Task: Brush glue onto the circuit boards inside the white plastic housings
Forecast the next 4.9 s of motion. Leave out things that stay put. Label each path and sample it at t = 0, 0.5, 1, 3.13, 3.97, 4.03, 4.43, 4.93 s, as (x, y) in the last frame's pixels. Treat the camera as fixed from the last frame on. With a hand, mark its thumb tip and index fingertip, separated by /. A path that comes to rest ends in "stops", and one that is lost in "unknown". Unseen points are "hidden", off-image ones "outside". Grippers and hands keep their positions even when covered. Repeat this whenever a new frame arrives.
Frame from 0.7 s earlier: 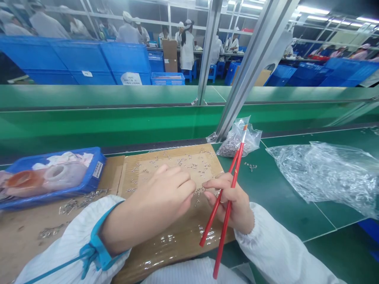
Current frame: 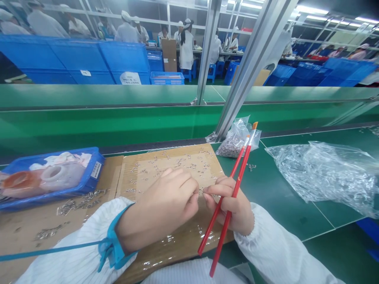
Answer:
pair of red paintbrushes: (229, 197) (232, 200) (230, 195) (265, 196) (264, 196) (263, 196) stops
right hand: (208, 194)/(220, 212) (209, 195)/(223, 213) (211, 187)/(225, 203) (234, 188)/(254, 210) (236, 188)/(256, 210) (236, 189)/(256, 210) (236, 187)/(254, 208) (236, 186)/(254, 208)

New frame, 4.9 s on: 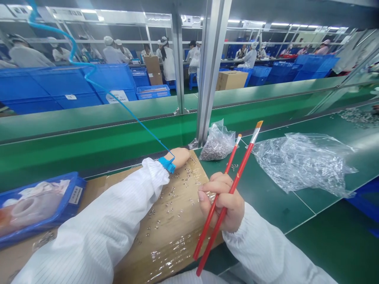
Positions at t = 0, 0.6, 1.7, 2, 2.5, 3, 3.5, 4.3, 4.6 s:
pair of red paintbrushes: (225, 196) (225, 198) (231, 192) (232, 191) (231, 191) (231, 191) (230, 191) (212, 191) (225, 190)
left hand: (186, 159)/(185, 163) (191, 158)/(189, 158) (171, 171)/(173, 173) (175, 170)/(176, 173) (179, 167)/(176, 169) (189, 174)/(188, 172) (186, 171)/(186, 174) (183, 181)/(183, 189) (180, 178)/(179, 182)

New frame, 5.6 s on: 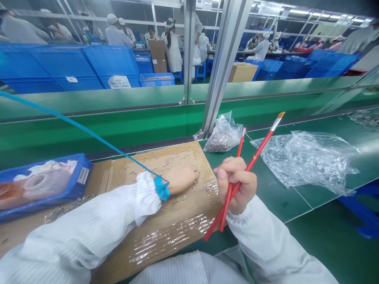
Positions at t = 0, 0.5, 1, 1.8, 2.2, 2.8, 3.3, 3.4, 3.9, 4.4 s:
left hand: (197, 180)/(193, 180) (195, 169)/(194, 171) (186, 166)/(187, 168) (184, 166)/(183, 167) (185, 169)/(184, 171) (181, 174)/(181, 179) unknown

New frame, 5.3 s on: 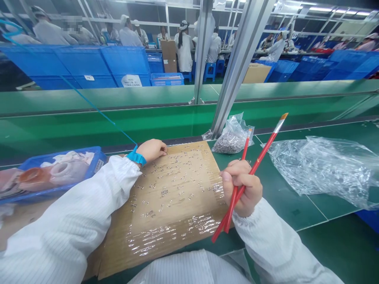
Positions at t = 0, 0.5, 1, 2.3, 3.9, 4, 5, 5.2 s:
pair of red paintbrushes: (245, 178) (244, 179) (244, 180) (231, 174) (249, 175) (249, 176) (242, 174) (242, 174)
left hand: (165, 153)/(165, 155) (163, 150)/(162, 152) (153, 151)/(154, 153) (126, 180)/(130, 182) unknown
right hand: (223, 175)/(234, 188) (223, 176)/(233, 189) (222, 176)/(234, 190) (212, 177)/(221, 189) (230, 176)/(238, 189) (228, 176)/(237, 190) (225, 173)/(234, 187) (224, 172)/(234, 187)

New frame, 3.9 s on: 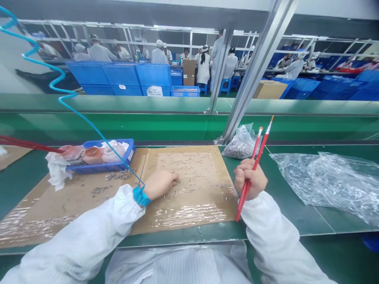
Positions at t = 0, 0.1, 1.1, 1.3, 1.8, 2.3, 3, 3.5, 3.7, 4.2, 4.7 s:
pair of red paintbrushes: (252, 170) (252, 171) (246, 169) stops

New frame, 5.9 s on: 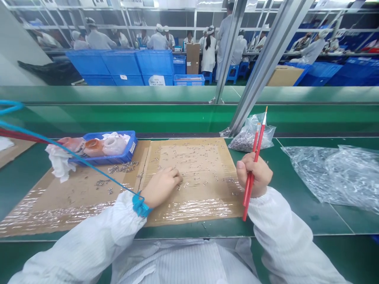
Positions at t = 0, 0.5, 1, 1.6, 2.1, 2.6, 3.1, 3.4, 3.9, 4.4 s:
pair of red paintbrushes: (254, 164) (254, 164) (255, 164) (251, 164) (252, 165) (223, 190) (226, 169) (232, 163) (227, 159) (246, 182)
bunch of small metal pins: hidden hidden hidden (140, 173) (129, 171) (187, 186) (186, 180) (187, 176) (188, 170) (137, 174)
left hand: (178, 182)/(180, 183) (185, 176)/(182, 178) (156, 173)/(155, 176) (140, 172)/(140, 176) (130, 171)/(130, 171) (184, 183)/(184, 184) (188, 175)/(185, 175) (187, 174)/(184, 174) (188, 171)/(187, 169) (141, 179)/(138, 174)
right hand: (237, 162)/(245, 175) (238, 162)/(246, 175) (237, 163)/(247, 176) (235, 162)/(243, 174) (235, 164)/(244, 176) (191, 206)/(198, 192) (210, 166)/(210, 168) (219, 159)/(219, 165) (212, 161)/(213, 162) (227, 181)/(228, 182)

